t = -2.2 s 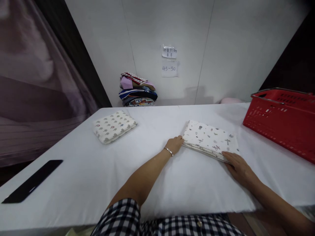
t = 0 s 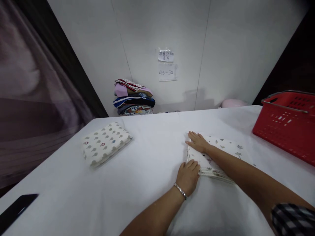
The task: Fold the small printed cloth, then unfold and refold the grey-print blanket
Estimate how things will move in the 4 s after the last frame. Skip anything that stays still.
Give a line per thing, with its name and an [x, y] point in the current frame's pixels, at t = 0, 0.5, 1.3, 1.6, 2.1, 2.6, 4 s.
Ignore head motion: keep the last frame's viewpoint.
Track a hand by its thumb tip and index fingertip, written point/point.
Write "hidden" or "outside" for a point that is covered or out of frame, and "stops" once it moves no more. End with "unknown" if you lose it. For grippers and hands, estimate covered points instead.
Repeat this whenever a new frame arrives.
folded white blanket with small grey prints: [219, 157] [222, 158] [190, 154] stops
left hand: [200, 175]/[202, 167] [192, 172]/[200, 166] [168, 177]/[173, 167] [172, 174]/[174, 168] [179, 169]/[179, 168] [174, 168]/[178, 167] [177, 173]/[179, 169]
right hand: [186, 142]/[187, 134] [228, 143]/[231, 141] [191, 147]/[189, 139] [200, 180]/[192, 165] [200, 171]/[196, 169] [202, 171]/[196, 168] [222, 178]/[214, 170]

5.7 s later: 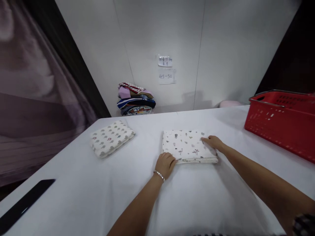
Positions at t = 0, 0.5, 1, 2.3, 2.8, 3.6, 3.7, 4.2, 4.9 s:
left hand: [176, 160]/[175, 162] [174, 160]/[175, 163] [164, 146]/[166, 145] [166, 134]/[163, 138] [165, 144]/[163, 149] [167, 147]/[162, 151] [166, 147]/[163, 151] [166, 147]/[162, 146] [165, 145]/[163, 146]

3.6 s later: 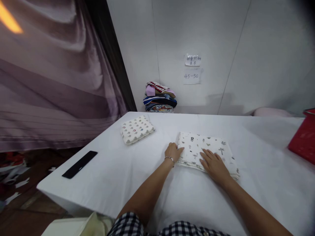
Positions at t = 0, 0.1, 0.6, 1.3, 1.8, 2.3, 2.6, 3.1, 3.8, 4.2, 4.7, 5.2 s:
left hand: [182, 148]/[177, 150] [181, 148]/[177, 151] [181, 147]/[178, 146] [181, 145]/[179, 146] [179, 145]/[177, 148] [181, 141]/[179, 145] [180, 142]/[179, 147] [179, 155]/[176, 158] [175, 157]/[174, 160] [179, 159]/[176, 162] [177, 159]/[175, 159] [177, 162]/[174, 164]

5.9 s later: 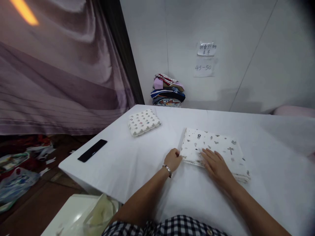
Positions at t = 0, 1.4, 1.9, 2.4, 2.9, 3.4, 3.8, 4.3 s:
folded white blanket with small grey prints: [214, 149] [219, 149] stops
left hand: [180, 157]/[179, 156] [184, 139]/[185, 132] [184, 138]/[188, 132] [186, 135]/[190, 132] [186, 135]/[191, 133] [186, 134]/[191, 133] [185, 135]/[190, 132] [190, 134]/[188, 132]
right hand: [204, 163]/[200, 154] [199, 172]/[194, 162] [201, 172]/[194, 163] stops

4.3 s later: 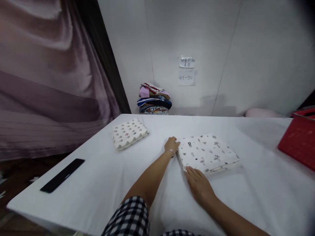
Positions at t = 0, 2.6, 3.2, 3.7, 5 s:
left hand: [179, 141]/[176, 139] [178, 158]/[180, 152] [182, 166]/[185, 163] [184, 169]/[185, 166] [191, 171]/[191, 170]

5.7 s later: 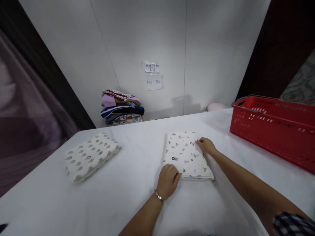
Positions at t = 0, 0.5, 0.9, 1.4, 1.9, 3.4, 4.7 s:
left hand: [179, 173]/[178, 177] [179, 173]/[178, 176] [179, 172]/[177, 176] [179, 172]/[177, 176] [179, 172]/[178, 176] [173, 165]/[175, 163] [163, 141]/[163, 141]
right hand: [197, 141]/[199, 144] [199, 142]/[199, 144] [196, 140]/[198, 141] [195, 137]/[197, 140] [193, 138]/[193, 132] [212, 176]/[201, 167] [192, 188]/[186, 187]

